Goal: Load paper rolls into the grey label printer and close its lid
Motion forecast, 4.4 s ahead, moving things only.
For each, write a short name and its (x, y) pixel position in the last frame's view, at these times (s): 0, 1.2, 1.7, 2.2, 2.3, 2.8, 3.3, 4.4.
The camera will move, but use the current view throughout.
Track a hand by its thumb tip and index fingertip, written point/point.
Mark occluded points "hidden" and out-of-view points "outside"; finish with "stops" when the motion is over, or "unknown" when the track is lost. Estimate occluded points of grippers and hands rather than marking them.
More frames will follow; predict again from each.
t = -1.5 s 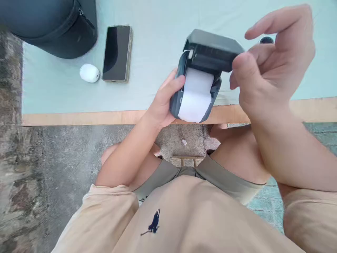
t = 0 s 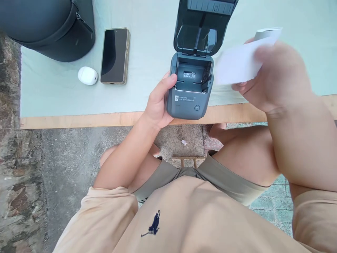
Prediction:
white paper roll with narrow core: (265, 44) (232, 78) stops
white paper roll with wide core: (255, 50) (255, 50) (259, 44) (225, 45) (202, 65) (187, 79) (196, 83) (192, 106)
left hand: (175, 72)/(193, 64) (174, 71)/(191, 70) (175, 70)/(192, 70) (178, 72)/(189, 68) (177, 71)/(185, 65) (174, 70)/(185, 58) (193, 93)/(187, 63) (178, 71)/(198, 65)
right hand: (247, 52)/(243, 56) (266, 60)/(276, 31) (250, 57)/(285, 4) (217, 70)/(239, 11) (208, 74)/(205, 63) (192, 89)/(192, 89) unknown

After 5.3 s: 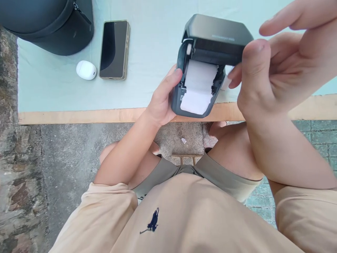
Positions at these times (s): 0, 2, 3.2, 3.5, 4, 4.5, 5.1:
white paper roll with narrow core: (226, 83) (226, 83) (236, 70) (233, 74) (231, 76) hidden (196, 70)
white paper roll with wide core: (201, 77) (265, 52) stops
left hand: (180, 62)/(197, 66) (175, 60)/(205, 64) (175, 59)/(207, 63) (176, 60)/(205, 64) (177, 60)/(207, 62) (183, 66)/(202, 66) (187, 71)/(193, 62)
right hand: (252, 46)/(249, 43) (268, 70)/(282, 38) (228, 77)/(226, 70) (226, 79)/(224, 76) (221, 80)/(218, 72) (240, 57)/(252, 23) (209, 68)/(204, 71)

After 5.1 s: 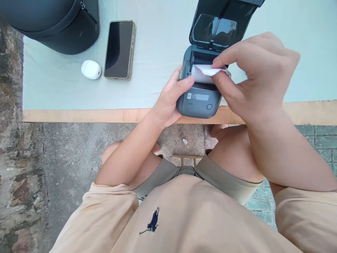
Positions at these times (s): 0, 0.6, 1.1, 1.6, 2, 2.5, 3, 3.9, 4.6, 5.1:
white paper roll with narrow core: (206, 74) (203, 79) (207, 84) (201, 107) (198, 107) (198, 103) (195, 107) (209, 81) (266, 56) (308, 38)
left hand: (194, 73)/(200, 65) (198, 81)/(195, 66) (207, 93)/(201, 69) (200, 84)/(198, 64) (198, 80)/(200, 66) (179, 61)/(207, 67) (180, 62)/(205, 75) (194, 70)/(207, 69) (188, 67)/(208, 67) (190, 66)/(208, 67)
right hand: (216, 71)/(211, 74) (202, 92)/(215, 57) (249, 52)/(253, 17) (218, 87)/(222, 46) (208, 94)/(217, 47) (212, 88)/(219, 37) (212, 94)/(219, 38) (214, 81)/(215, 70) unknown

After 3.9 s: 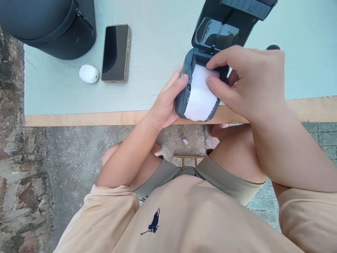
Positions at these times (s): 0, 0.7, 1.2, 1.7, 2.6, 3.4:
white paper roll with narrow core: (204, 82) (262, 54) (304, 34) hidden hidden (287, 45)
white paper roll with wide core: (273, 48) (273, 48) (273, 48) (262, 59) (259, 40) (205, 76)
left hand: (188, 71)/(201, 70) (183, 69)/(202, 68) (185, 68)/(203, 68) (185, 67)/(204, 66) (187, 68)/(200, 61) (192, 80)/(194, 60)

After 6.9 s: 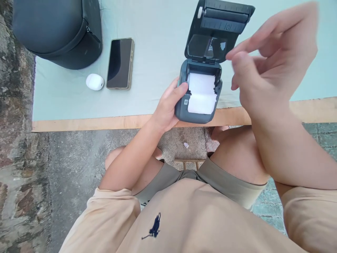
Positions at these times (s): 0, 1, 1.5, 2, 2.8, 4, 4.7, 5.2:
white paper roll with narrow core: (277, 53) (277, 53) (277, 53) (276, 54) (267, 46) (202, 85) (196, 87) (203, 94)
white paper roll with wide core: (201, 85) (258, 61) (230, 81) stops
left hand: (187, 81)/(196, 80) (178, 74)/(197, 75) (179, 75)/(197, 76) (180, 75)/(197, 76) (185, 77)/(197, 73) (187, 78)/(193, 75) (194, 88)/(189, 74) (203, 98)/(194, 71)
right hand: (239, 52)/(241, 49) (234, 69)/(236, 63) (245, 79)/(260, 42) (259, 67)/(272, 36) (244, 73)/(275, 7) (212, 86)/(211, 86) (196, 101)/(206, 83) (242, 62)/(250, 11)

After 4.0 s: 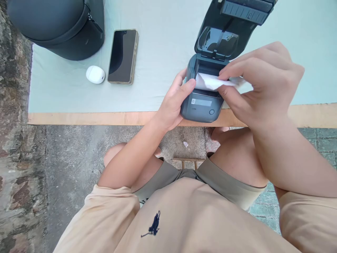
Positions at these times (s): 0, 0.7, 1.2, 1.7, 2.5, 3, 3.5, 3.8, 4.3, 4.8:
white paper roll with narrow core: (212, 82) (205, 84) (212, 92) (206, 109) (202, 115) (196, 114) (202, 108) (208, 87) (213, 91) (228, 76)
left hand: (194, 74)/(201, 71) (202, 85)/(196, 70) (211, 96)/(202, 68) (203, 94)/(201, 67) (199, 83)/(205, 74) (181, 75)/(200, 71) (182, 66)/(211, 73) (187, 70)/(207, 74) (200, 78)/(207, 74) (192, 75)/(201, 76)
right hand: (220, 84)/(220, 84) (203, 100)/(215, 80) (259, 58)/outside (221, 91)/(220, 84) (214, 99)/(217, 68) (210, 106)/(214, 66) (215, 95)/(227, 71) (249, 72)/(255, 58) (214, 95)/(213, 76) (226, 93)/(238, 62)

